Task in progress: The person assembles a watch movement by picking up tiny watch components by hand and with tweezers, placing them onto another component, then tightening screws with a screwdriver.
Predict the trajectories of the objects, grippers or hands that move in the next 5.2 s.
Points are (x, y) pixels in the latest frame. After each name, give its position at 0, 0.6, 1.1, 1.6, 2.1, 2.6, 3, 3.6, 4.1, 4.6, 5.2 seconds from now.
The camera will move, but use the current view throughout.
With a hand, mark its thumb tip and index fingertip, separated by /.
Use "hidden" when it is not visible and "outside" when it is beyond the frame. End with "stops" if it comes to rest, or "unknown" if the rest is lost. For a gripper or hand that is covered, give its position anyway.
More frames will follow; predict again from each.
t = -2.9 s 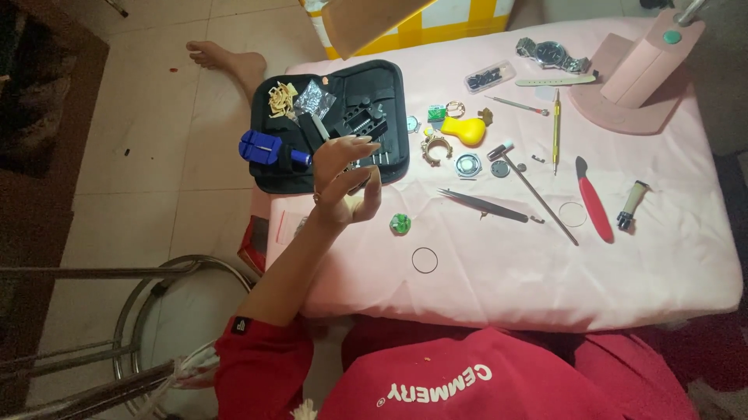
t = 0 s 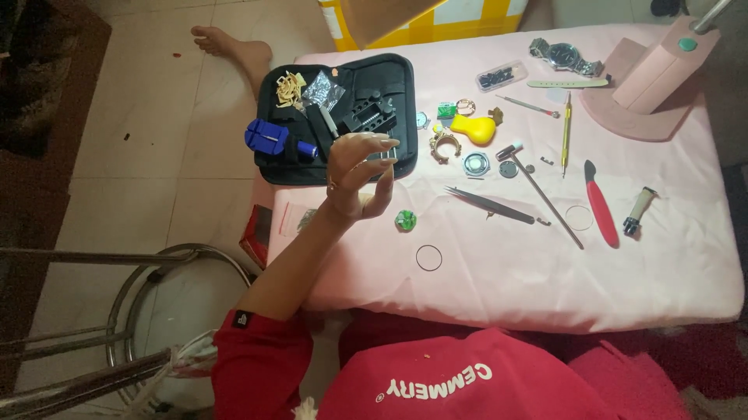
left hand: (397, 172)/(393, 167) (412, 177)/(412, 174) (399, 148)/(400, 129) (401, 154)/(401, 133) (394, 212)/(396, 205) (385, 226)/(384, 210) (390, 230)/(388, 215) (389, 229)/(388, 219) (391, 230)/(389, 217) (392, 228)/(389, 217) (396, 227)/(404, 202)

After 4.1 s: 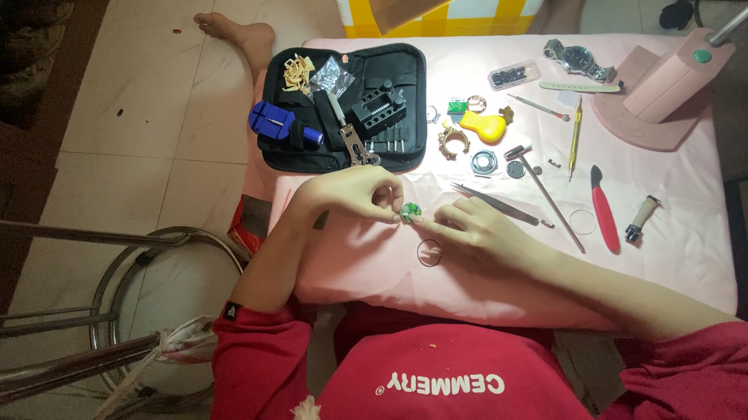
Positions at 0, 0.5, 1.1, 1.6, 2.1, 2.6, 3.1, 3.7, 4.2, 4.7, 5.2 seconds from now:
left hand: (395, 221)/(393, 209) (396, 220)/(394, 209) (401, 219)/(410, 195) (405, 217)/(414, 196) (404, 217)/(417, 199) stops
right hand: (433, 244)/(415, 222) (432, 243)/(415, 220) (435, 237)/(420, 220) (437, 239)/(421, 214) (445, 234)/(428, 212) (431, 238)/(424, 227) (436, 234)/(428, 225) (446, 235)/(425, 223) (438, 234)/(424, 220) (439, 232)/(427, 223) (432, 245)/(423, 232)

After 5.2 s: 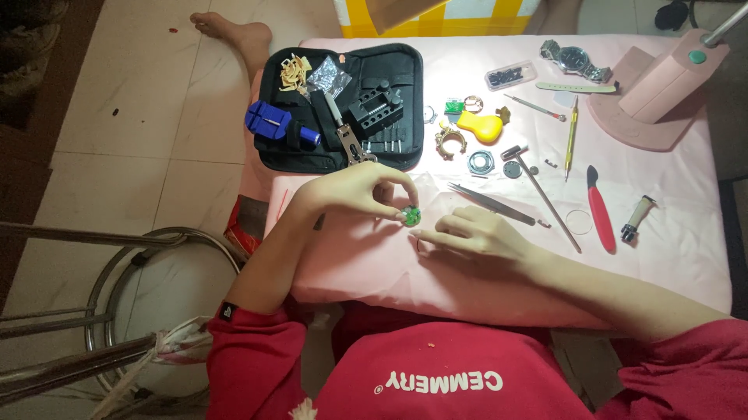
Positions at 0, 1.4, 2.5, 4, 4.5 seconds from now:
green watch movement: (410, 216) (440, 190) (445, 191) (474, 187) (475, 187)
metal tweezers: (493, 204) (493, 204) (493, 204) (559, 162) (556, 167)
left hand: (403, 220)/(417, 202) (434, 194)/(437, 181) (438, 194)/(440, 182) (471, 195)/(466, 181) (470, 195)/(465, 182)
right hand: (430, 245)/(421, 232) (450, 219)/(448, 202) (542, 157)/(549, 155) (559, 164)/(555, 153) (551, 162)/(561, 168)

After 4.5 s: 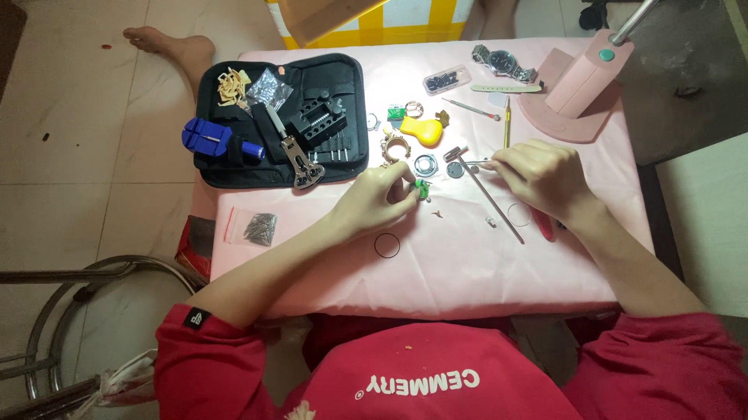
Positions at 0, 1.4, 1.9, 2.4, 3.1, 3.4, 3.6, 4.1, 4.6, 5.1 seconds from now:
metal tweezers: (490, 165) (458, 185) (457, 189) (456, 188) (458, 187) (460, 189) (451, 195) (448, 196) (448, 196) (480, 170)
left hand: (417, 197)/(411, 184) (398, 204)/(413, 184) (402, 204)/(414, 186) (403, 205)/(415, 186) (404, 207)/(416, 185) (405, 205)/(418, 185) stops
right hand: (489, 159)/(498, 164) (463, 186)/(466, 180) (457, 189)/(463, 185) (456, 189)/(462, 186) (460, 187)/(465, 183) (458, 189)/(463, 186) (450, 194)/(455, 191) (449, 194)/(457, 194) (448, 195)/(456, 193) (474, 173)/(481, 167)

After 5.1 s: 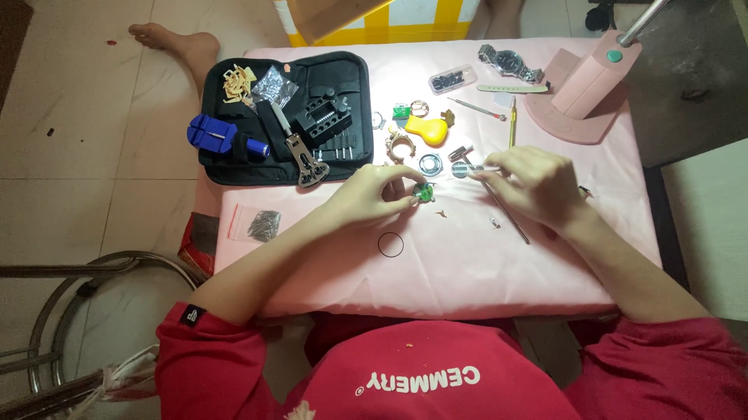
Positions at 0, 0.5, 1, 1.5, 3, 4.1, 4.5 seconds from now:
metal tweezers: (485, 170) (490, 164) (489, 164) (490, 167) (470, 184) stops
small dark round watch dial: (459, 169) (459, 169) (459, 169) (459, 169) (444, 190) stops
right hand: (479, 173)/(486, 167) (491, 163)/(499, 162) (489, 163)/(500, 164) (490, 162)/(501, 164) (473, 181)/(485, 181) stops

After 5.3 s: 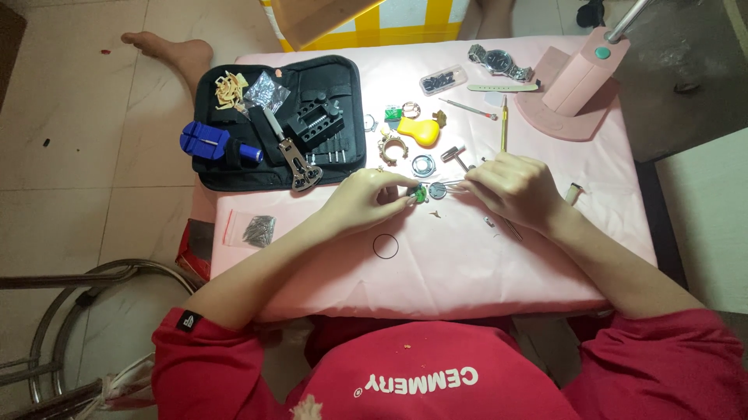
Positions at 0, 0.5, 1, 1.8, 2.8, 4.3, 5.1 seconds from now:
metal tweezers: (458, 183) (458, 183) (460, 182) (459, 185) (457, 187) (448, 197) (449, 199)
right hand: (461, 181)/(473, 181) (461, 181)/(475, 182) (465, 178)/(477, 180) (461, 181)/(473, 182) (456, 185)/(471, 185) (450, 191)/(461, 192) (450, 192)/(462, 193)

